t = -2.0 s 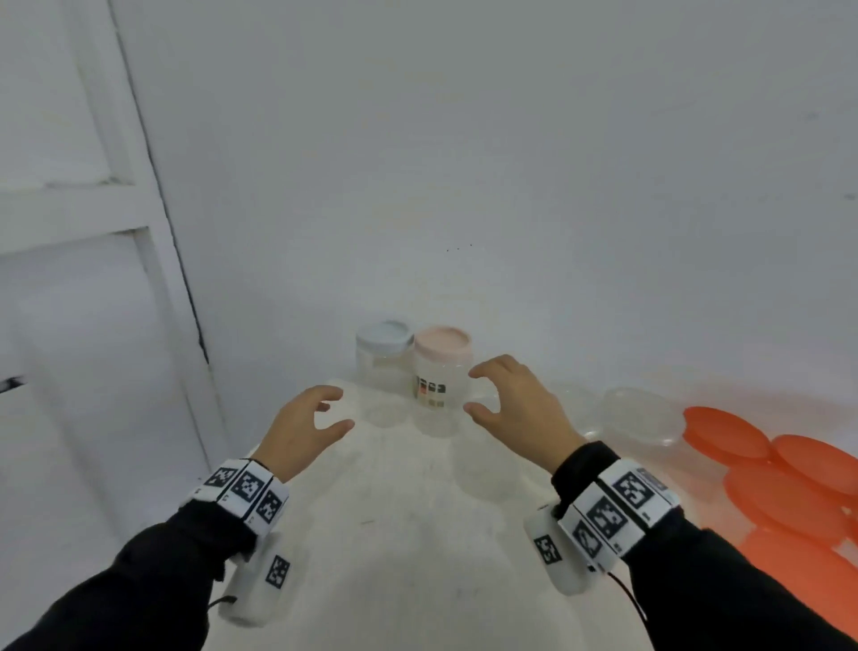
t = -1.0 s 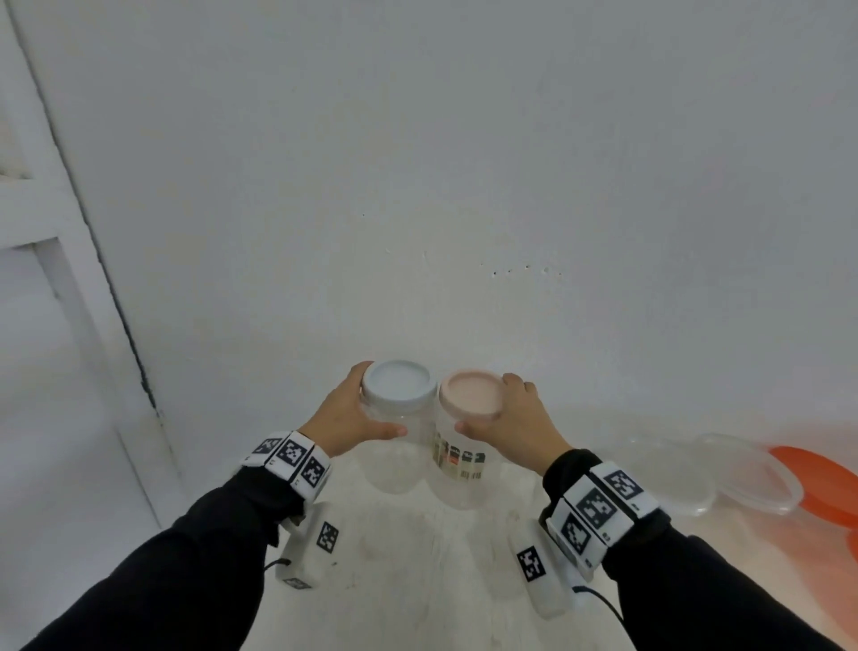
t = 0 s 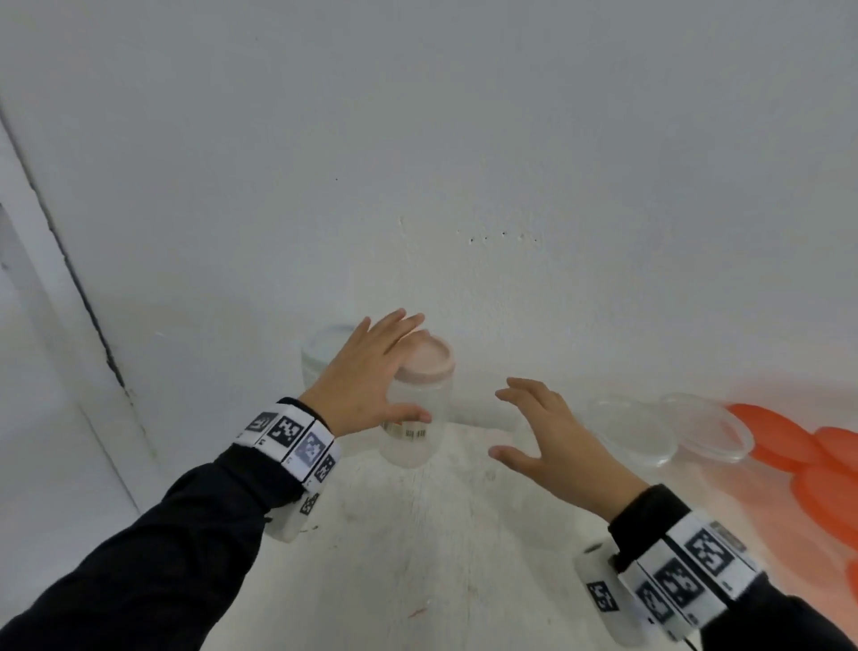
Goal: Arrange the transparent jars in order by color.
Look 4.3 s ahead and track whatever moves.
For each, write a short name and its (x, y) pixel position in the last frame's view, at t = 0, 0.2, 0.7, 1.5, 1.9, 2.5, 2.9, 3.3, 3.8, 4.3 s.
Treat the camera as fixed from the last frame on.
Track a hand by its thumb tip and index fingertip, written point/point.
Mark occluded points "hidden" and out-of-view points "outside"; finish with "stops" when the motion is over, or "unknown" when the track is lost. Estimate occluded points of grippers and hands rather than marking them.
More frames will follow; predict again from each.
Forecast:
small clear jar with clear lid: (516, 436) (516, 436) (501, 433) (487, 423) stops
small clear jar with clear lid: (627, 443) (627, 443) (627, 443) (627, 443) (613, 443) (562, 428) stops
large clear jar with clear lid: (697, 444) (697, 444) (697, 444) (697, 444) (697, 444) (697, 444) (697, 444) (687, 448) (669, 524) (695, 540)
left hand: (436, 416)/(429, 327) (454, 411)/(450, 338) (439, 413)/(445, 342) (439, 413)/(444, 344) (439, 414)/(444, 345) (440, 412)/(444, 344) (441, 411)/(443, 343) (444, 398)/(444, 344) (455, 380)/(441, 347) (683, 484)/(653, 438)
right hand: (486, 446)/(490, 387) (525, 493)/(527, 425) (490, 449)/(489, 392) (542, 441)/(546, 393) (588, 458)/(598, 422) (544, 431)/(547, 387) (577, 410)/(582, 373) (669, 442)/(682, 405) (643, 515)/(649, 453) outside

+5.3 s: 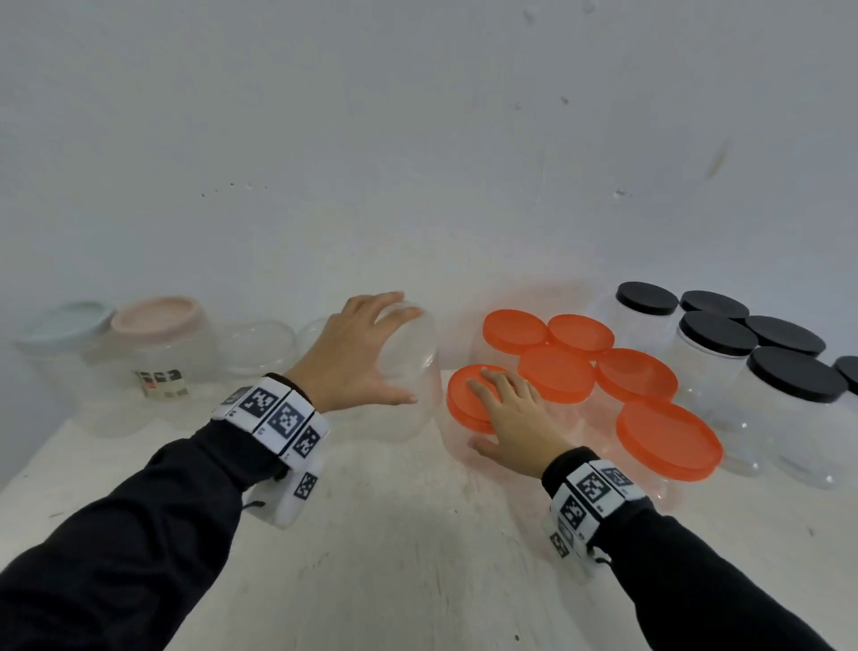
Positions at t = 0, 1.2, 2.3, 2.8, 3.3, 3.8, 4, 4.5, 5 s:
large clear jar with clear lid: (399, 369) (281, 304) (273, 303) stops
clear jar with orange lid: (479, 417) (465, 399) (414, 376) (404, 368) stops
clear jar with orange lid: (512, 346) (512, 346) (512, 346) (512, 346) (508, 345) (487, 358) (478, 363) stops
left hand: (420, 402)/(418, 310) (309, 310)/(292, 237) (371, 367)/(364, 347) (354, 356)/(363, 344) stops
right hand: (465, 435)/(468, 375) (449, 412)/(455, 356) (408, 392)/(403, 344) (393, 381)/(392, 335) (487, 351)/(496, 308) (484, 363)/(482, 337) (481, 369)/(472, 343) (472, 370)/(463, 341) (469, 374)/(463, 339)

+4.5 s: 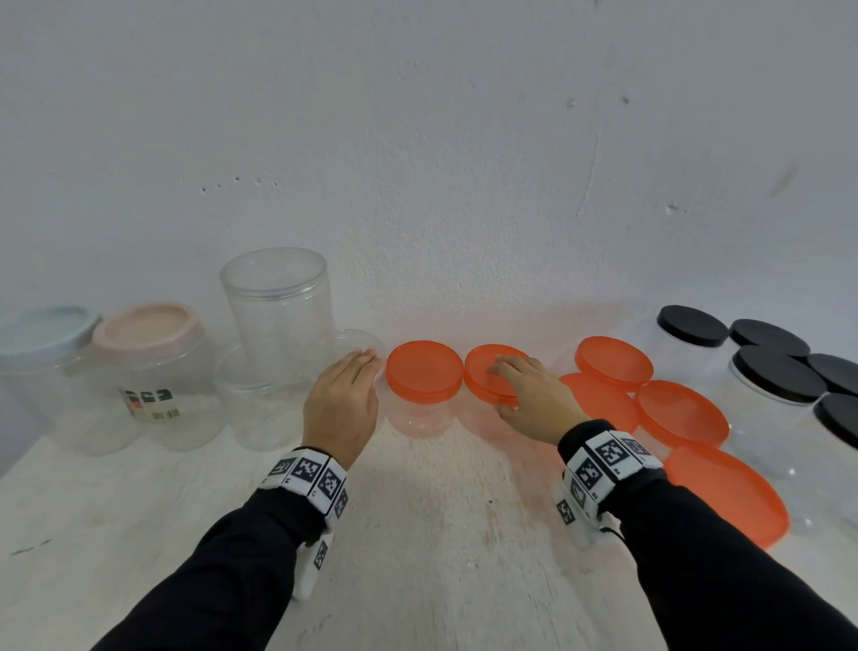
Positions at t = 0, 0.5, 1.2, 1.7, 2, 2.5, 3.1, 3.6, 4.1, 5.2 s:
clear jar with orange lid: (598, 409) (598, 409) (560, 460) (548, 474) (556, 477) (517, 467) (467, 434) (446, 343) (434, 337) (435, 337)
clear jar with orange lid: (721, 507) (721, 507) (721, 507) (721, 507) (714, 523) (629, 502) (566, 468) (568, 470) (569, 474) (514, 340)
left hand: (368, 382)/(378, 366) (367, 382)/(377, 366) (363, 398)/(374, 367) (391, 385)/(393, 363) (583, 474)/(563, 419) (556, 512)/(544, 430) (504, 476)/(484, 387) (478, 359)/(455, 295) (460, 351)/(442, 295) (471, 351)/(443, 298)
right hand: (498, 400)/(487, 365) (494, 404)/(488, 363) (527, 461)/(529, 410) (628, 498)/(640, 436) (696, 553)/(694, 477) (625, 546)/(611, 468) (562, 503)/(544, 423) (564, 503)/(545, 422) (568, 508)/(546, 424) (501, 366)/(554, 297)

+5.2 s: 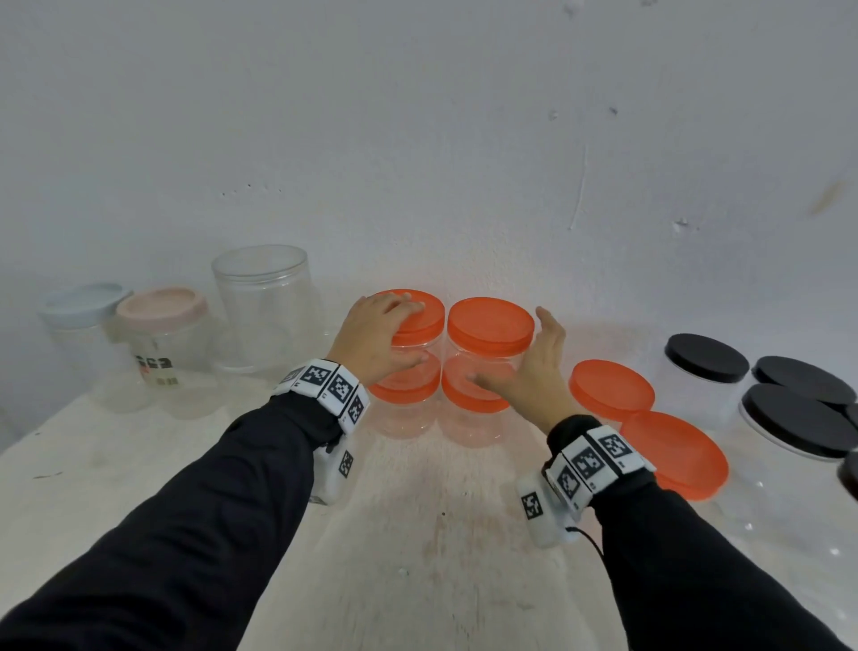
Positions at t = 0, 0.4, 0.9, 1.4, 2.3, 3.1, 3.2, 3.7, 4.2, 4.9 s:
clear jar with orange lid: (605, 405) (605, 405) (605, 405) (598, 401) (550, 405) stops
clear jar with orange lid: (666, 470) (666, 470) (666, 470) (666, 470) (666, 470) (624, 491) (614, 496) (602, 415) (568, 356) (569, 357)
right hand: (468, 374)/(536, 310) (481, 400)/(518, 371) (481, 398)/(509, 371) (572, 403)/(599, 373) (540, 408)/(539, 374) (593, 508)/(600, 420) (584, 517)/(587, 426) (590, 442)/(591, 354) (544, 364)/(565, 309) (547, 394)/(617, 356)

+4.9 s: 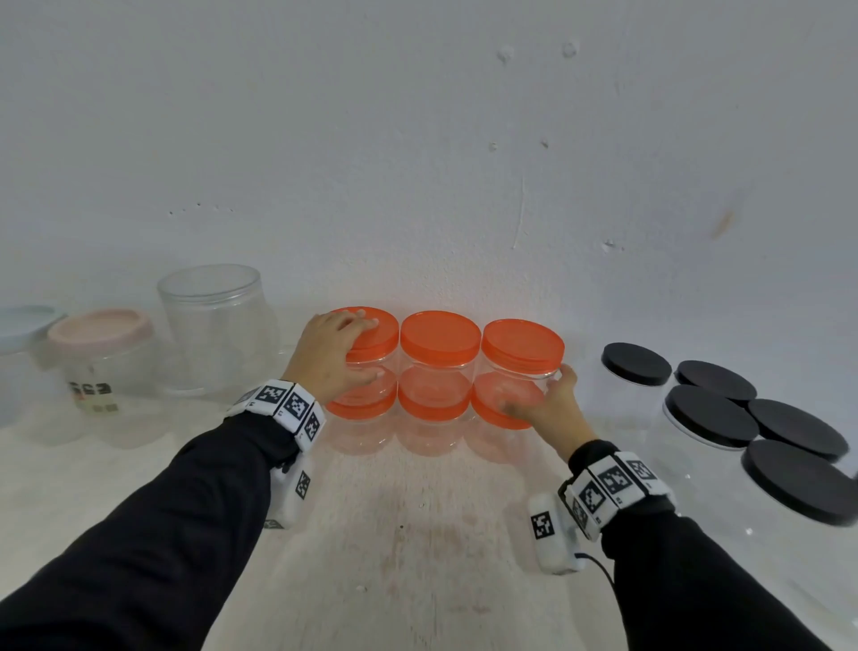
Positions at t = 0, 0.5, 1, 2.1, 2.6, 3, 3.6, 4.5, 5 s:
tall clear jar with black lid: (622, 401) (622, 401) (615, 394) (568, 397) (577, 389) stops
tall clear jar with black lid: (690, 456) (690, 456) (690, 456) (690, 456) (690, 456) (690, 456) (702, 459) (486, 461) (447, 459)
tall clear jar with black lid: (770, 521) (770, 521) (770, 521) (770, 521) (770, 521) (770, 521) outside (612, 517) (572, 509)
left hand: (387, 369)/(377, 321) (386, 368)/(377, 319) (385, 371)/(373, 323) (384, 368)/(374, 322) (386, 367)/(376, 314) (434, 331)/(429, 303) (714, 439)/(699, 382) (509, 450)/(478, 399) (470, 434)/(425, 390)
right hand: (498, 403)/(560, 365) (497, 411)/(545, 377) (600, 365)/(616, 335) (568, 376)/(568, 356) (592, 402)/(598, 360) (724, 480)/(740, 431) (806, 533)/(771, 459) (628, 559)/(598, 484) (652, 512)/(632, 426)

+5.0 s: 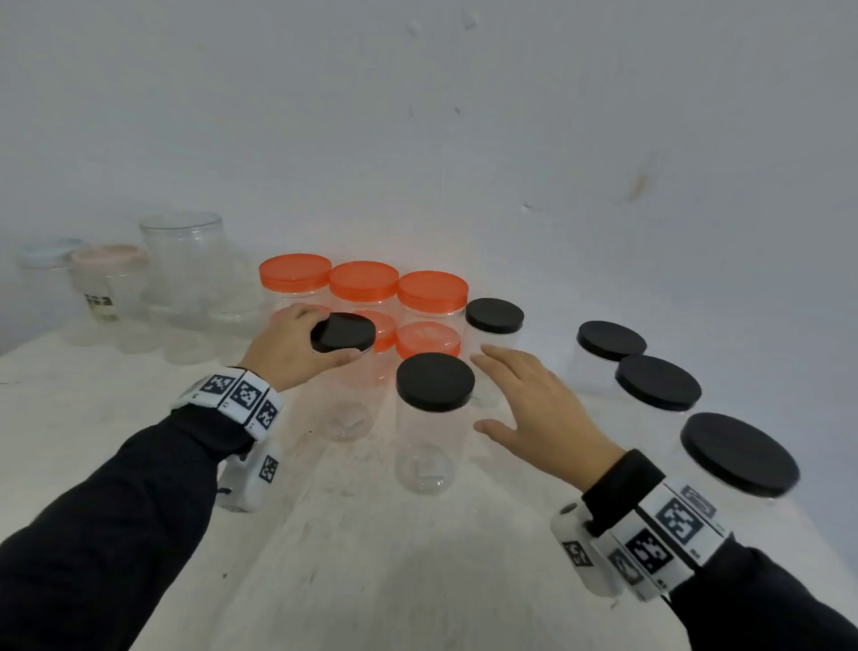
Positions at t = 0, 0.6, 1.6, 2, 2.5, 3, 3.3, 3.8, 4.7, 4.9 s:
tall clear jar with black lid: (598, 375) (598, 375) (598, 375) (598, 375) (598, 375) (598, 375) (598, 378) (560, 358) (548, 352) (547, 343)
tall clear jar with black lid: (638, 421) (638, 421) (638, 421) (638, 421) (687, 426) (715, 409) stops
tall clear jar with black lid: (716, 489) (702, 494) (508, 400) stops
left hand: (354, 351)/(332, 317) (374, 324)/(370, 319) (369, 326)/(367, 321) (369, 324)/(366, 320) (368, 326)/(366, 320) (368, 326)/(365, 320) (369, 326)/(367, 321) (374, 324)/(365, 327) stops
right hand: (470, 418)/(470, 348) (695, 482)/(710, 438) (505, 379)/(510, 356) (568, 395)/(584, 360) (673, 414)/(695, 374) (633, 391)/(654, 341) (586, 361)/(597, 318) (554, 352)/(555, 319) (549, 332)/(545, 305) (523, 342)/(519, 320)

